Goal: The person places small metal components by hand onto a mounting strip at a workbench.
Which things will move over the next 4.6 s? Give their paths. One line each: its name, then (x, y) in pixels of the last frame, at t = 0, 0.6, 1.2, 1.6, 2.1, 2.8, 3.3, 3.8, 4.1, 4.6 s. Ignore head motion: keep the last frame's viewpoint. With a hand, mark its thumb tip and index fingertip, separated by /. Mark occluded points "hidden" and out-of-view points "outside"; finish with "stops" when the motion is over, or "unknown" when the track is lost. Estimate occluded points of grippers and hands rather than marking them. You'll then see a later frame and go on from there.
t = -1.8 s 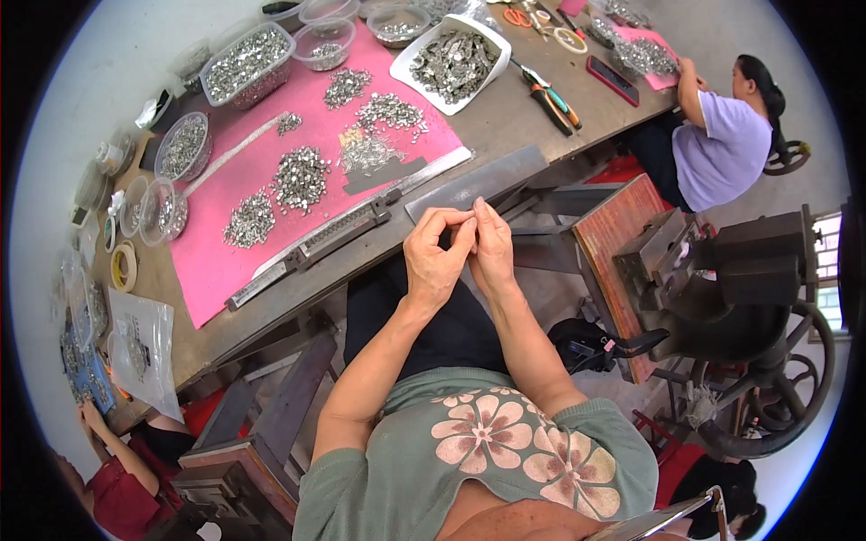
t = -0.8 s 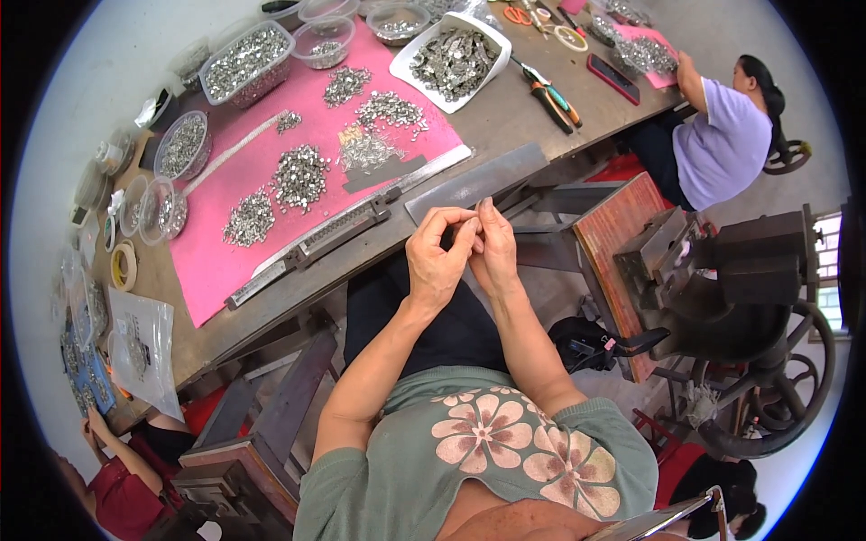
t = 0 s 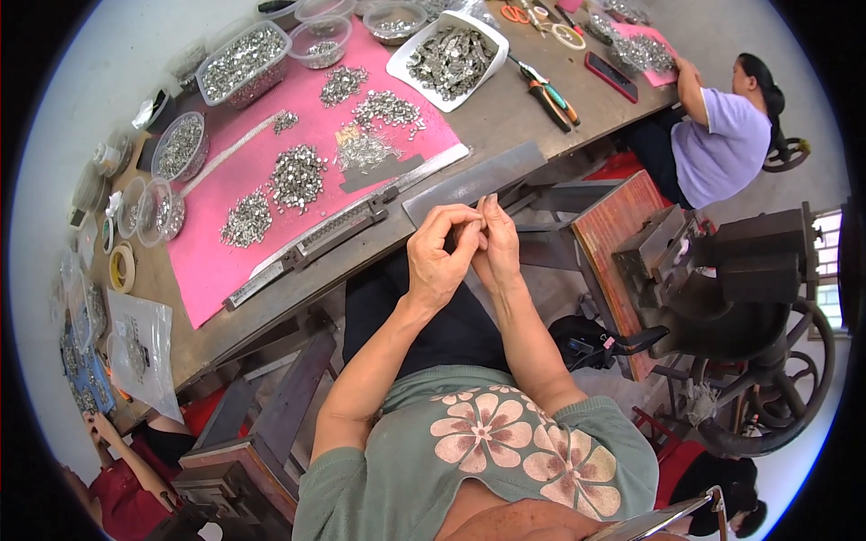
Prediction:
left hand: (479, 227)/(479, 217) (477, 215)/(475, 209) (506, 203)/(512, 193) (494, 207)/(493, 198) (493, 209)/(489, 200) (488, 208)/(487, 200) (486, 207)/(487, 199) (476, 202)/(468, 178) (482, 207)/(472, 186) (482, 200)/(485, 194)
right hand: (497, 195)/(483, 222) (495, 193)/(484, 220) (521, 190)/(506, 221) (505, 194)/(502, 225) (501, 195)/(503, 226) (492, 199)/(503, 233) (491, 199)/(500, 233) (514, 186)/(491, 229) (504, 185)/(473, 217) (510, 189)/(484, 222)

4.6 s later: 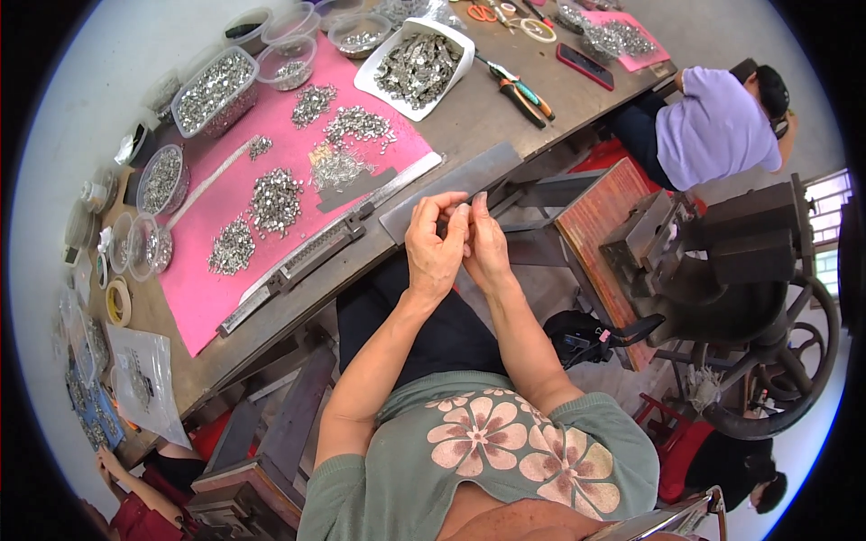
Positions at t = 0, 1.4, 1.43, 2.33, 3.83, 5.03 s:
left hand: (458, 207)/(461, 200) (467, 221)/(448, 199) stops

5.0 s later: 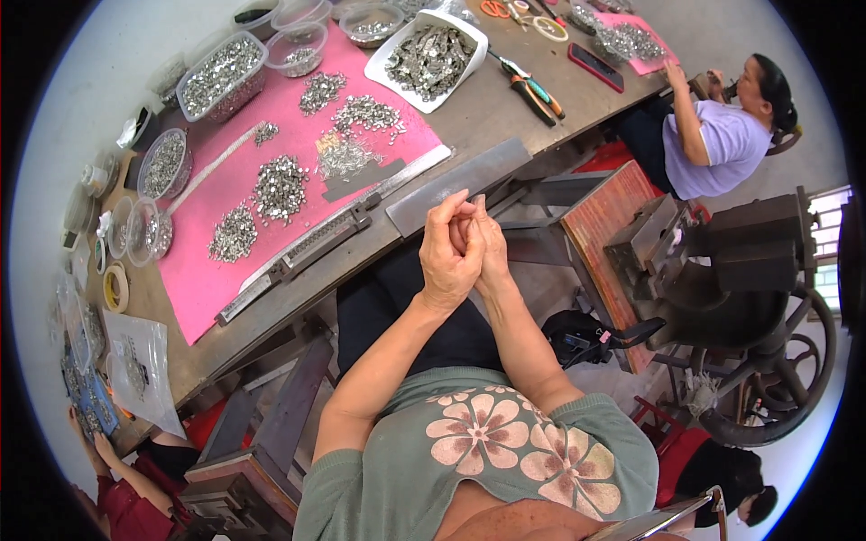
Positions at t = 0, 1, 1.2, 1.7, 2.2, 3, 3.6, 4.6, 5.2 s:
left hand: (471, 221)/(459, 192) (461, 210)/(455, 186) (468, 213)/(471, 192) (469, 216)/(473, 200) (467, 219)/(470, 202) (464, 219)/(465, 196) (454, 217)/(444, 198) (459, 214)/(464, 208) (458, 217)/(459, 214)
right hand: (481, 196)/(454, 225) (489, 193)/(481, 236) (484, 192)/(481, 235) (476, 196)/(484, 239) (473, 198)/(484, 242) (469, 202)/(487, 241) (475, 195)/(475, 238) stops

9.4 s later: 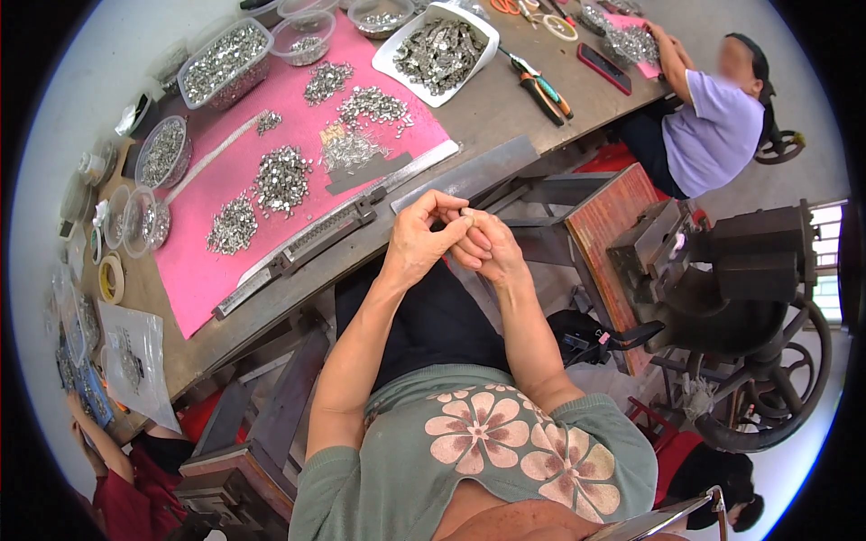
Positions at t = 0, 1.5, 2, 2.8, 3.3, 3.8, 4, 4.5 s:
left hand: (466, 219)/(465, 206) (469, 217)/(466, 205) (464, 212)/(464, 200) (465, 215)/(464, 201) (462, 218)/(463, 200) (450, 214)/(447, 197) (458, 221)/(457, 207) (485, 229)/(485, 200)
right hand: (472, 204)/(490, 243) (469, 205)/(490, 241) (470, 202)/(493, 241) (469, 204)/(488, 239) (472, 202)/(487, 240) (517, 184)/(499, 215) (523, 187)/(493, 196) (513, 187)/(456, 174)

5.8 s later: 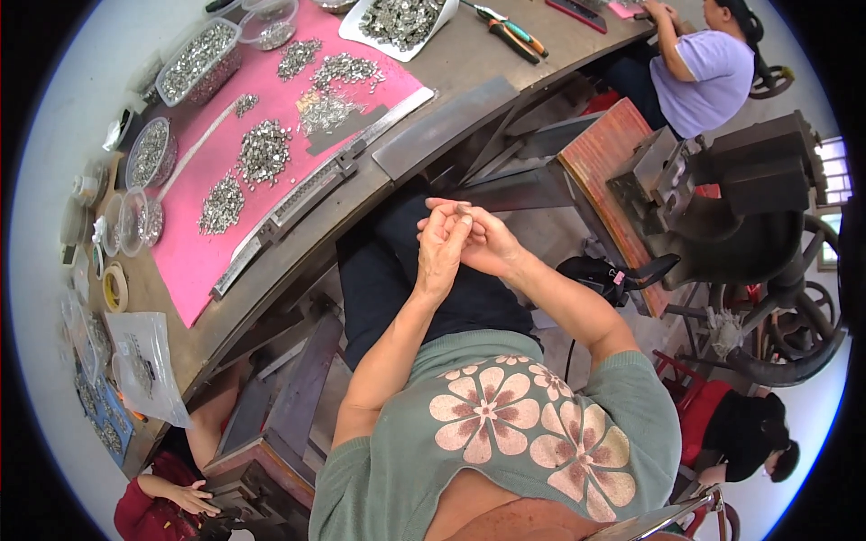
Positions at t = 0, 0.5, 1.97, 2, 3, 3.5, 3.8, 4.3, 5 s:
left hand: (463, 215)/(468, 207) (467, 218)/(471, 205) (486, 217)/(491, 202) (486, 217)/(491, 203) (487, 221)/(491, 206) stops
right hand: (465, 203)/(427, 204) (463, 207)/(428, 208) (478, 206)/(445, 202) (479, 205)/(446, 202) (479, 210)/(446, 206) stops

